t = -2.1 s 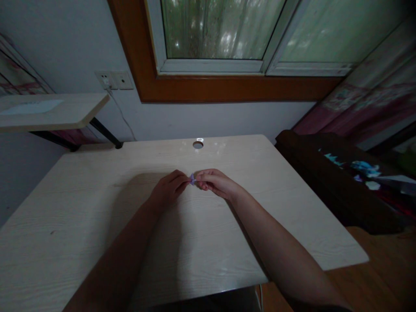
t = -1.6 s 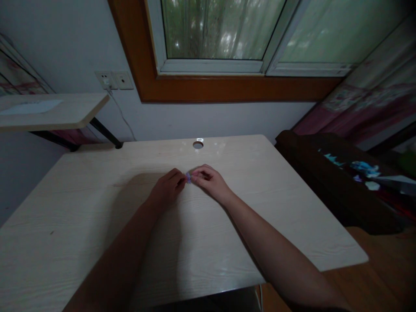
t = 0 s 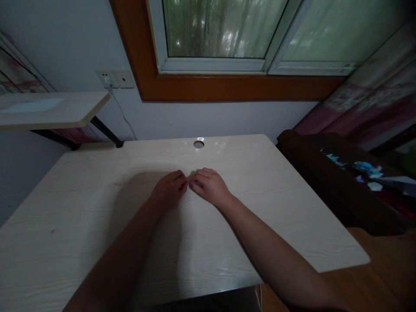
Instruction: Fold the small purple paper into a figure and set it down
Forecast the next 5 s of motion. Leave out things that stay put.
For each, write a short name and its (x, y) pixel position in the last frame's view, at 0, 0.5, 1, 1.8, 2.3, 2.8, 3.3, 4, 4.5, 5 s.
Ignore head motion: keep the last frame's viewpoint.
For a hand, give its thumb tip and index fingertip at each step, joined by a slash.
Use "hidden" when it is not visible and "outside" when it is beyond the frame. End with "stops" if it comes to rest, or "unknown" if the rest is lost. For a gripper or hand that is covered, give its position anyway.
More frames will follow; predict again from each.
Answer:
right hand: (192, 184)/(191, 183) (192, 183)/(191, 183) (192, 184)/(194, 186) (193, 181)/(191, 182) (193, 182)/(192, 183) (192, 181)/(192, 182) (192, 181)/(192, 182) (192, 181)/(193, 182) (193, 182)/(195, 183) (199, 178)/(200, 180)

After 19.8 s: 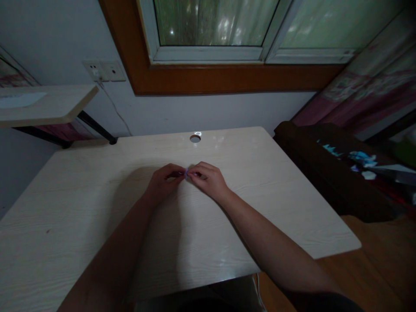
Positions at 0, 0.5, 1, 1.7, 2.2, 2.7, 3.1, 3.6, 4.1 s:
left hand: (185, 177)/(185, 172) (185, 178)/(184, 173) (184, 176)/(182, 173) (182, 175)/(177, 173) (184, 177)/(173, 169) (184, 177)/(171, 169) (182, 172)/(178, 170) (182, 170)/(180, 170) (184, 174)/(183, 169)

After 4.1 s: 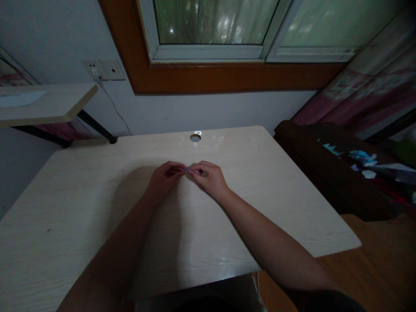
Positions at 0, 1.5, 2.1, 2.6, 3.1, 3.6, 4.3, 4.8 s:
small purple folded paper: (187, 170) (184, 169) (185, 170) (185, 170) (186, 170) (186, 170) (200, 158) (194, 164)
left hand: (185, 173)/(183, 168) (181, 169)/(182, 169) (183, 171)/(183, 170) (185, 174)/(185, 171) (185, 174)/(184, 170) (184, 173)/(182, 165) (178, 167)/(179, 165) (179, 168)/(180, 167)
right hand: (190, 172)/(189, 173) (191, 172)/(187, 172) (190, 173)/(187, 173) (189, 173)/(186, 172) (190, 173)/(188, 174) (192, 172)/(190, 171) (203, 160)/(202, 161) (198, 165)/(198, 165)

